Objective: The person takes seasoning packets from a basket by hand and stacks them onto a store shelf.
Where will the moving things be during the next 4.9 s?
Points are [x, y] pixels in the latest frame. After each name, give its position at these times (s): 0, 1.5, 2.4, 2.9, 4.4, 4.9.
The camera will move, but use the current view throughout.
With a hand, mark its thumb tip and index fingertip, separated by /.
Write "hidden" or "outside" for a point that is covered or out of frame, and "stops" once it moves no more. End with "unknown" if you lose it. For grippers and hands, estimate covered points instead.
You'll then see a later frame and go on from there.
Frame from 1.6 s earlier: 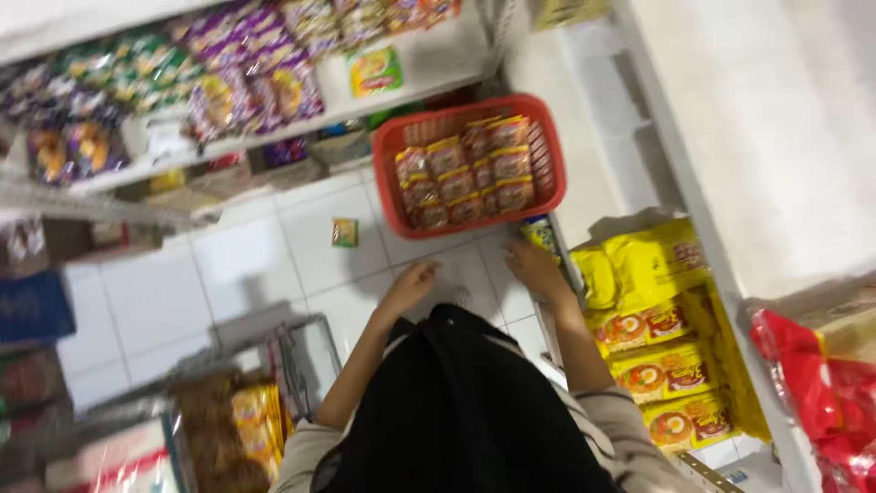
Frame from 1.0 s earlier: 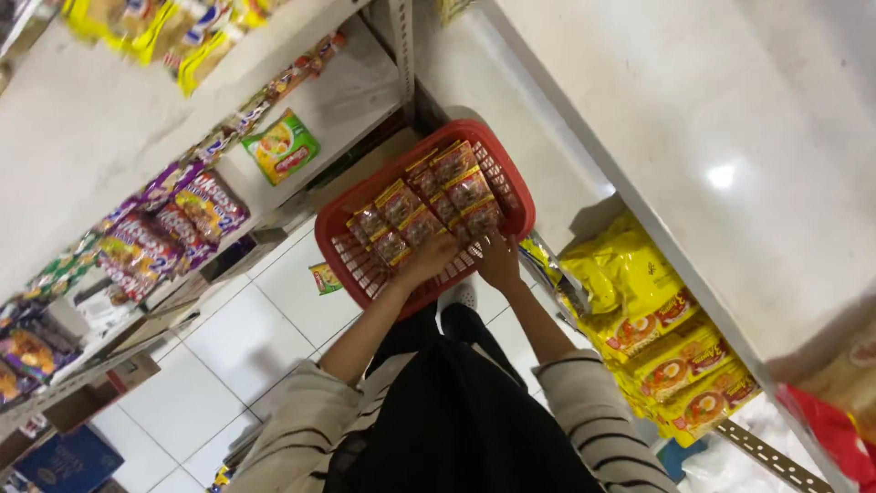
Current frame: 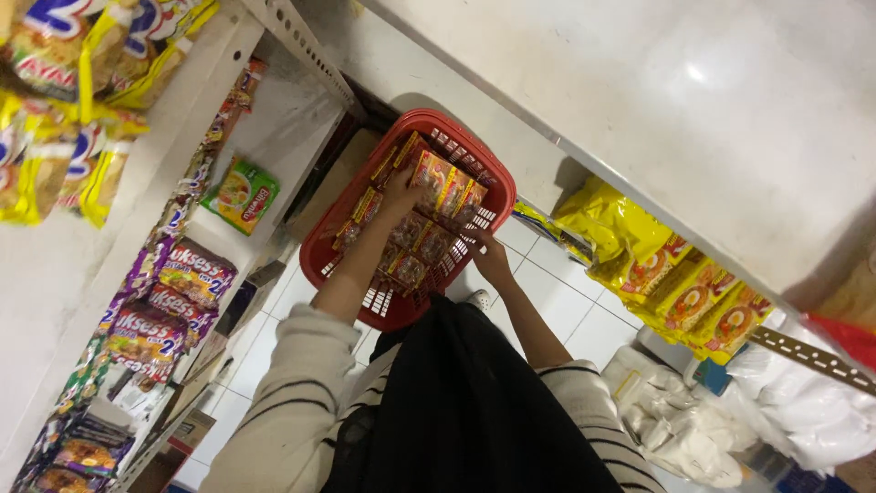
bunch of brown and yellow seasoning packet strips: [446, 186] [715, 449] outside outside outside hidden
left hand: [429, 189]/[408, 164] outside/[698, 479] outside outside outside outside
right hand: [468, 244]/[463, 230] outside outside outside unknown

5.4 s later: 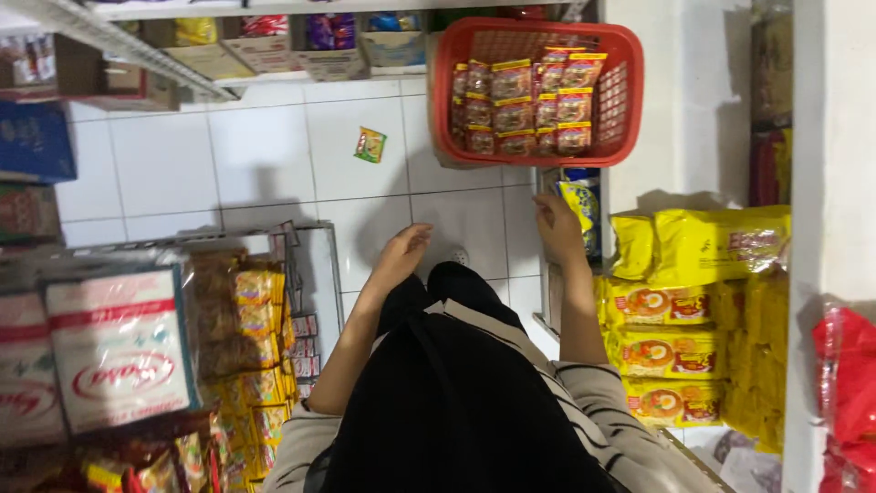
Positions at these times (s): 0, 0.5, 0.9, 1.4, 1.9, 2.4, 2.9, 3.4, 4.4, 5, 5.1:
bunch of brown and yellow seasoning packet strips: [512, 110] [512, 110] [495, 150] [491, 141] [483, 146] [553, 124] [507, 151] [302, 223] [207, 431] outside outside
left hand: [425, 245]/[430, 228] [481, 150]/[482, 140] [497, 135]/[490, 128] [499, 133]/[489, 143] [480, 92]/[488, 107] [588, 116]/[566, 65] [522, 178]/[532, 136] [250, 328]/[262, 247] outside outside outside
right hand: [539, 212]/[536, 198] [517, 153]/[522, 142] [505, 154]/[534, 138] [502, 129]/[516, 131] [518, 130]/[528, 116] [606, 130]/[632, 95] [581, 158]/[632, 114] [387, 319]/[356, 289] [273, 441]/[240, 421] outside outside

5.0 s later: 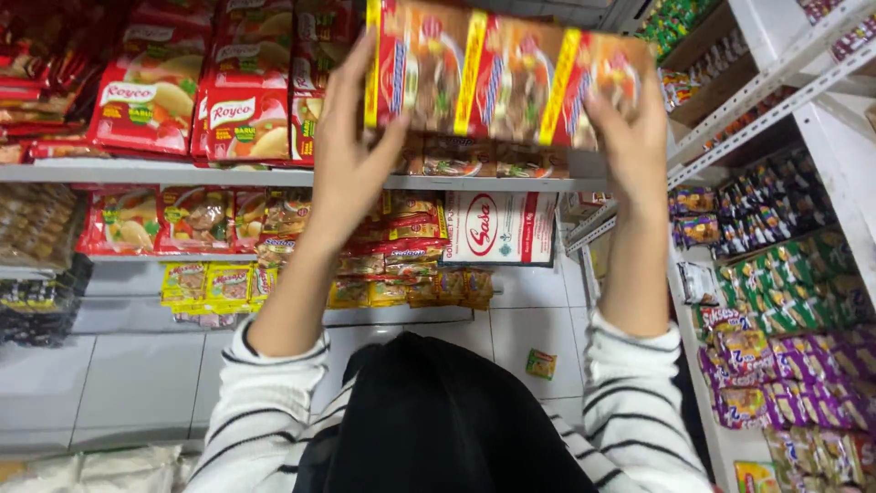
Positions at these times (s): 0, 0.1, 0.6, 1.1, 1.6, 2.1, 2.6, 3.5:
bunch of brown and yellow seasoning packet strips: [509, 79] [486, 71] [471, 128] [477, 113] [472, 201] hidden hidden hidden
left hand: [401, 122]/[360, 46] [397, 105]/[374, 39] [403, 142]/[413, 115] [403, 144]/[395, 116] [516, 403]/[534, 368] [573, 482]/[591, 462] [681, 483]/[697, 476] [692, 481]/[681, 470]
right hand: [588, 108]/[616, 64] [556, 86]/[583, 52] [517, 103]/[532, 69] [544, 137]/[564, 99] [521, 379]/[559, 346] outside outside [708, 492]/outside

